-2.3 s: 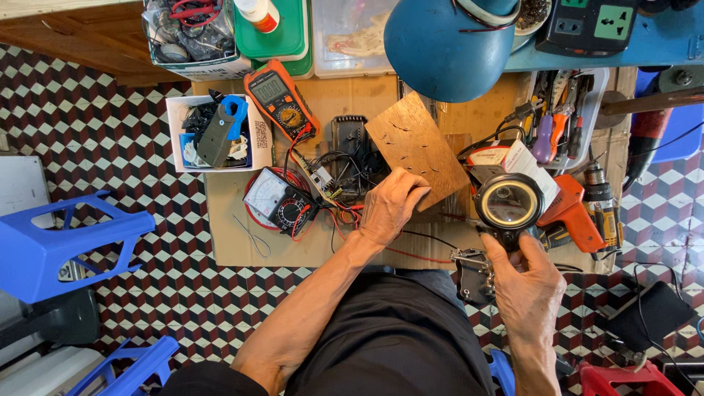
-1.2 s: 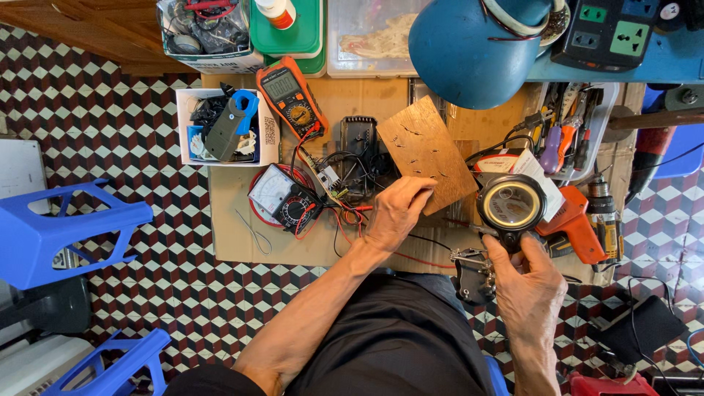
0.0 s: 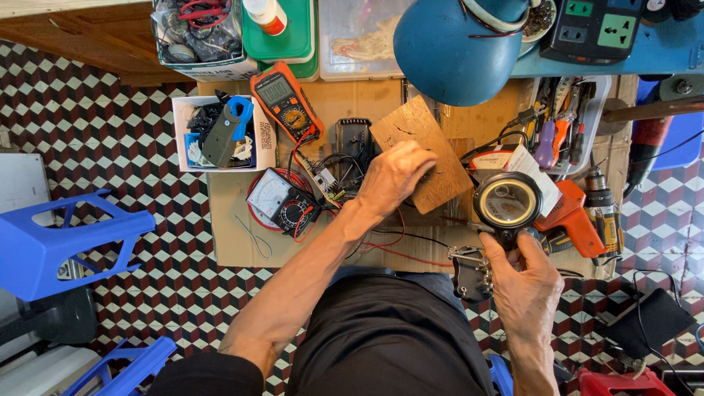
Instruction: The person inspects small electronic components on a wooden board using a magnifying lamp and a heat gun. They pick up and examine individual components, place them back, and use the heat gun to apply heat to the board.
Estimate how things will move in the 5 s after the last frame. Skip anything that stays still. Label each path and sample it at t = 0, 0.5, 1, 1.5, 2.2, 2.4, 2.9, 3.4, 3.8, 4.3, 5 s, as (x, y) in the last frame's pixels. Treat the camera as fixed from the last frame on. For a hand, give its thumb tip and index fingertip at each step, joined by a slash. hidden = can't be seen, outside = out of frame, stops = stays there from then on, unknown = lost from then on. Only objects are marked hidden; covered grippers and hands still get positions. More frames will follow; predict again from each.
black magnifying glass with clip stand: (506, 215) (505, 214) (501, 206) (494, 193) (500, 188) (497, 187) (455, 187) (448, 188) stops
small electronic component with wire leads: hidden (431, 176) (432, 157) (437, 147) (446, 160) (445, 165) (444, 166) (442, 163) stops
left hand: (431, 166)/(430, 160) (428, 178)/(424, 175) (424, 160)/(428, 157) (424, 161)/(432, 147) (439, 174)/(440, 154) (438, 174)/(439, 150) (438, 173)/(443, 156) (438, 169)/(441, 161) (438, 169)/(441, 160) (439, 168)/(440, 162) (438, 164)/(435, 163)
right hand: (486, 240)/(500, 260) (487, 240)/(500, 259) (482, 233)/(494, 248) (476, 224)/(485, 232) (482, 217)/(490, 219) (478, 218)/(487, 217) (444, 218)/(456, 208) (437, 221)/(448, 206) stops

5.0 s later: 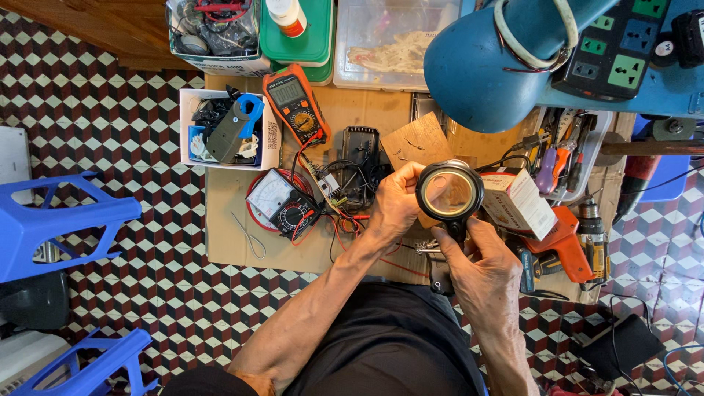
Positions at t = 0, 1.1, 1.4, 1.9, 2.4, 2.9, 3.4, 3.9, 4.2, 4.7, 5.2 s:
left hand: (443, 180)/(440, 178) (427, 181)/(437, 174) stops
right hand: (438, 235)/(449, 220) (435, 235)/(445, 226) (434, 235)/(444, 229) (436, 235)/(446, 226) (435, 236)/(444, 226) (433, 234)/(444, 224) (434, 235)/(444, 229) (434, 235)/(447, 232) (435, 237)/(446, 232) (433, 236)/(447, 235) (433, 235)/(445, 227)

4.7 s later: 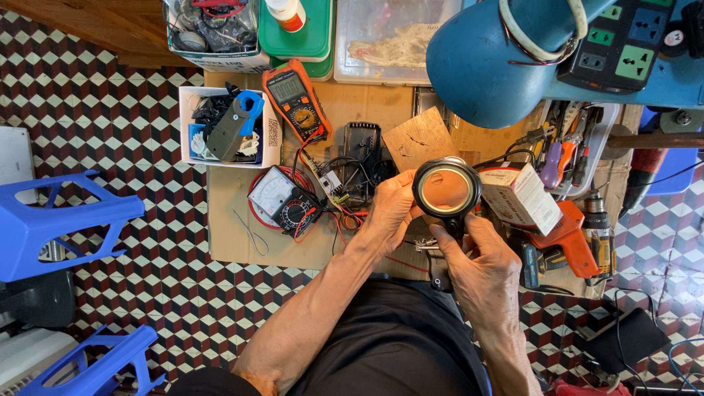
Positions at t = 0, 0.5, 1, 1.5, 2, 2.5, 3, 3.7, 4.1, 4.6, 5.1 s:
left hand: (428, 179)/(435, 175) (428, 179)/(438, 171) (425, 177)/(434, 171) (423, 174)/(435, 169) (422, 174)/(434, 170) (423, 173)/(434, 171) (427, 178)/(434, 170) (426, 183)/(432, 172) (423, 178)/(436, 170) (425, 180)/(437, 168) (443, 191)/(447, 183)
right hand: (436, 233)/(450, 231) (436, 232)/(448, 224) (436, 231)/(448, 223) (435, 232)/(448, 226) (434, 231)/(447, 218) (436, 230)/(448, 225) (436, 230)/(447, 217) stops

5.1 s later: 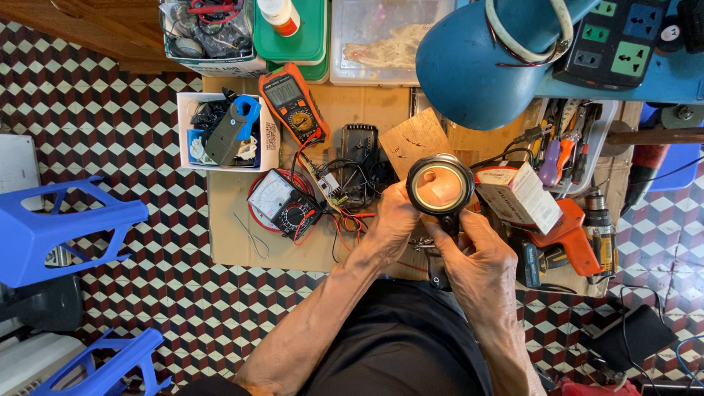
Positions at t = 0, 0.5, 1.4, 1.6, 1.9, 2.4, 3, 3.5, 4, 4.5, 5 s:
black magnifying glass with clip stand: (441, 200) (446, 201) (523, 242) (497, 230) (482, 208) (481, 200) (482, 201) (479, 207) (475, 210) stops
small electronic component with wire leads: (429, 176) (434, 177) (442, 182) (421, 188) (400, 189) (395, 189) (410, 187) (413, 186) (422, 156) (423, 153) (411, 147)
left hand: (440, 191)/(445, 183) (449, 194)/(445, 171) (431, 186)/(436, 177) (410, 192)/(416, 183) (390, 191)/(390, 178) (388, 192)/(390, 184) (401, 190)/(408, 176) (406, 183)/(402, 166) (421, 158)/(415, 152) (420, 150)/(417, 142) (404, 151)/(405, 142)
right hand: (430, 230)/(443, 218) (435, 230)/(447, 214) (498, 256)/(500, 257) (479, 240)/(484, 243) (462, 222)/(470, 225) (460, 220)/(464, 220) (482, 232)/(501, 216) (506, 225)/(521, 209) (478, 153)/(478, 148) (456, 145)/(461, 143) (453, 139)/(457, 127)

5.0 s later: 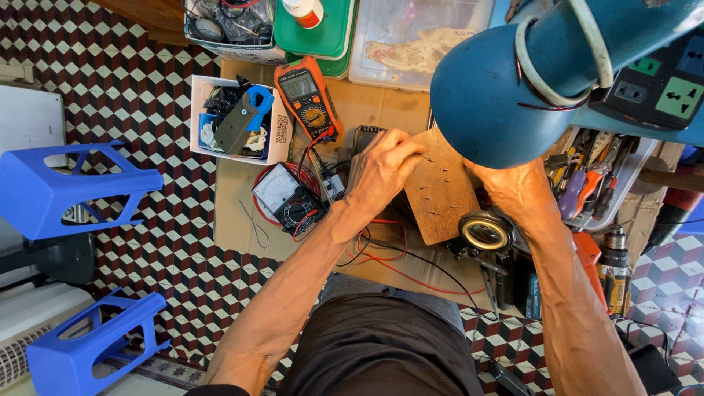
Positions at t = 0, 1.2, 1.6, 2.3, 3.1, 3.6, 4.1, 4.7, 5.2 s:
black magnifying glass with clip stand: (484, 235) (484, 235) (484, 235) (484, 235) (484, 235) (487, 233) (534, 240) (482, 206) (478, 202)
small electronic component with wire leads: (425, 156) (467, 159) (469, 165) (468, 172) (474, 175) (474, 169) (465, 165) (476, 177) (469, 174)
left hand: (417, 160)/(419, 151) (450, 162)/(460, 161) (458, 173)/(459, 167) (456, 175)/(462, 174) (454, 176)/(468, 186) (455, 173)/(467, 176) (445, 173)/(460, 176) (462, 182)/(475, 188) (463, 185)/(471, 188)
right hand: (469, 155)/(476, 142) (482, 159)/(472, 158) (485, 164)/(473, 159) (488, 166)/(469, 169) (487, 167)/(472, 174) (501, 250)/(521, 227) (506, 252)/(503, 257) (481, 242)/(487, 234) (476, 236)/(480, 232)

